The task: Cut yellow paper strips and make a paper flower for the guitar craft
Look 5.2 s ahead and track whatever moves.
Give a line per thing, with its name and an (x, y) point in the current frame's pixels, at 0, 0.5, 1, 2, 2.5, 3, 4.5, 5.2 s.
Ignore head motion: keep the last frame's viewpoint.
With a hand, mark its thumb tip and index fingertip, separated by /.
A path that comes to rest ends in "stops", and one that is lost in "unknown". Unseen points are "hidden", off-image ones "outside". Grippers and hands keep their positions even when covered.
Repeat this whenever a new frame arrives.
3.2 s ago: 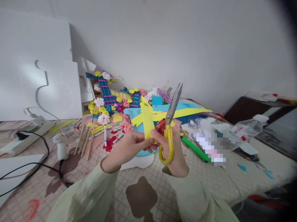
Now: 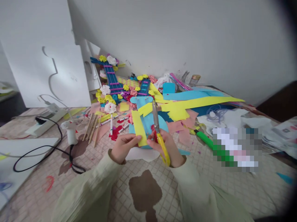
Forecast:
scissors with yellow and red handles: (157, 131) (150, 138) (149, 138) hidden hidden hidden (146, 143) (146, 143)
folded yellow paper strip: (139, 128) (136, 138) (123, 132) (124, 104) (126, 105) stops
left hand: (142, 138)/(143, 142) (141, 145)/(143, 144) (132, 137)/(131, 136) (133, 114)/(136, 112) (136, 116)/(138, 116) stops
right hand: (146, 142)/(153, 137) (141, 150)/(147, 143) (140, 146)/(145, 149) unknown

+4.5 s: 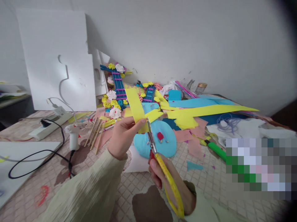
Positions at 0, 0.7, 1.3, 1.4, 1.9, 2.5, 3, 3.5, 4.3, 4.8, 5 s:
scissors with yellow and red handles: (155, 153) (155, 153) (156, 153) (156, 153) (156, 153) (155, 154) (156, 154) (165, 141) (194, 139) (196, 142) (196, 142)
folded yellow paper strip: (136, 110) (136, 110) (137, 110) (137, 110) (137, 110) (137, 109) (138, 111) (137, 110) (149, 121) (153, 152) (152, 154)
left hand: (147, 122)/(148, 122) (147, 122)/(148, 121) (146, 122)/(148, 122) (146, 121)/(148, 122) (146, 121)/(148, 121) (146, 122)/(148, 122) (147, 122)/(147, 127) (147, 120)/(149, 119) (157, 134)/(159, 133) (158, 163)/(158, 164) (149, 159)/(149, 150)
right hand: (150, 159)/(152, 168) (150, 158)/(153, 169) (151, 160)/(153, 170) (151, 159)/(153, 170) (152, 158)/(154, 170) (152, 158)/(155, 171) (154, 159)/(154, 170) (162, 144)/(161, 152) (197, 144)/(198, 143) (156, 138)/(153, 140) (153, 144)/(154, 148)

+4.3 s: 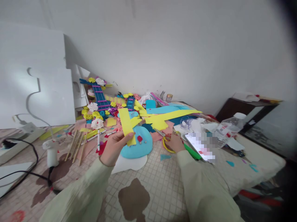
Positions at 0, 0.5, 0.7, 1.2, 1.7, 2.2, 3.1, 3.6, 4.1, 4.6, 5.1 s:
folded yellow paper strip: (127, 126) (132, 150) (132, 152) (130, 169) (128, 171) (130, 171) (133, 169) (134, 168) stops
left hand: (133, 135)/(135, 134) (136, 156)/(136, 159) (129, 155)/(130, 150) (128, 155)/(128, 157) (128, 158)/(129, 159) (130, 158)/(131, 160) (138, 169)/(139, 168) (139, 170)/(139, 171) stops
right hand: (166, 141)/(168, 140) (134, 139)/(132, 142) (132, 144)/(133, 147) (129, 158)/(133, 161) (129, 158)/(132, 163) (131, 155)/(134, 158) (132, 152)/(135, 159) stops

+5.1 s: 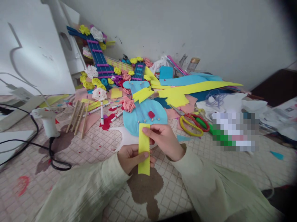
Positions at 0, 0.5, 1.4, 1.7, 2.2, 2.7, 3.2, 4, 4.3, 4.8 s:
folded yellow paper strip: (144, 149) (145, 150) (143, 149) (143, 151) (142, 156) (142, 157) (142, 160) (139, 154) (141, 146) (137, 147)
left hand: (152, 155)/(151, 154) (153, 156)/(152, 157) (142, 143)/(146, 145) (141, 140)/(140, 140) (137, 137)/(136, 138) (134, 136)/(134, 136) (137, 137)/(135, 138) (136, 136)/(134, 138) (135, 135)/(135, 129) (142, 143)/(140, 132)
right hand: (144, 129)/(147, 139) (141, 133)/(143, 138) (142, 132)/(143, 138) (140, 134)/(142, 140) (139, 137)/(138, 141) (138, 137)/(137, 142) (139, 137)/(137, 142) (140, 134)/(139, 138) (141, 133)/(142, 136) (140, 136)/(143, 139)

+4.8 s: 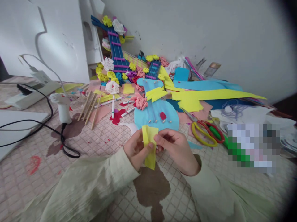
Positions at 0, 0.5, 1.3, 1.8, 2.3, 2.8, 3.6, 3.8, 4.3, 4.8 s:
folded yellow paper strip: (150, 147) (148, 152) (147, 155) (146, 156) stops
left hand: (156, 143)/(153, 132) (150, 137)/(153, 139) (150, 138)/(153, 144) (150, 137)/(151, 142) (154, 142)/(152, 149) stops
right hand: (155, 136)/(156, 140) (156, 135)/(158, 138) (157, 134)/(159, 134) (156, 140)/(151, 140) stops

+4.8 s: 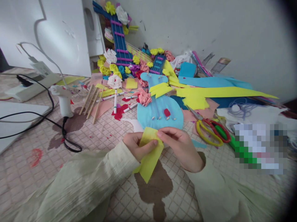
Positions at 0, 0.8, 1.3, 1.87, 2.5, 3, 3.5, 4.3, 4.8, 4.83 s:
folded yellow paper strip: (149, 155) (146, 155) (143, 152) (147, 157) (149, 156) (152, 157) (151, 156) (155, 158) (157, 161) (157, 161)
left hand: (159, 141)/(156, 147) (156, 139)/(152, 146) (154, 135)/(149, 142) (158, 141)/(154, 148) (158, 140)/(154, 142) (155, 138)/(152, 138) (151, 128)/(148, 128) (158, 139)/(152, 138) (159, 143)/(154, 141) (159, 142)/(155, 141)

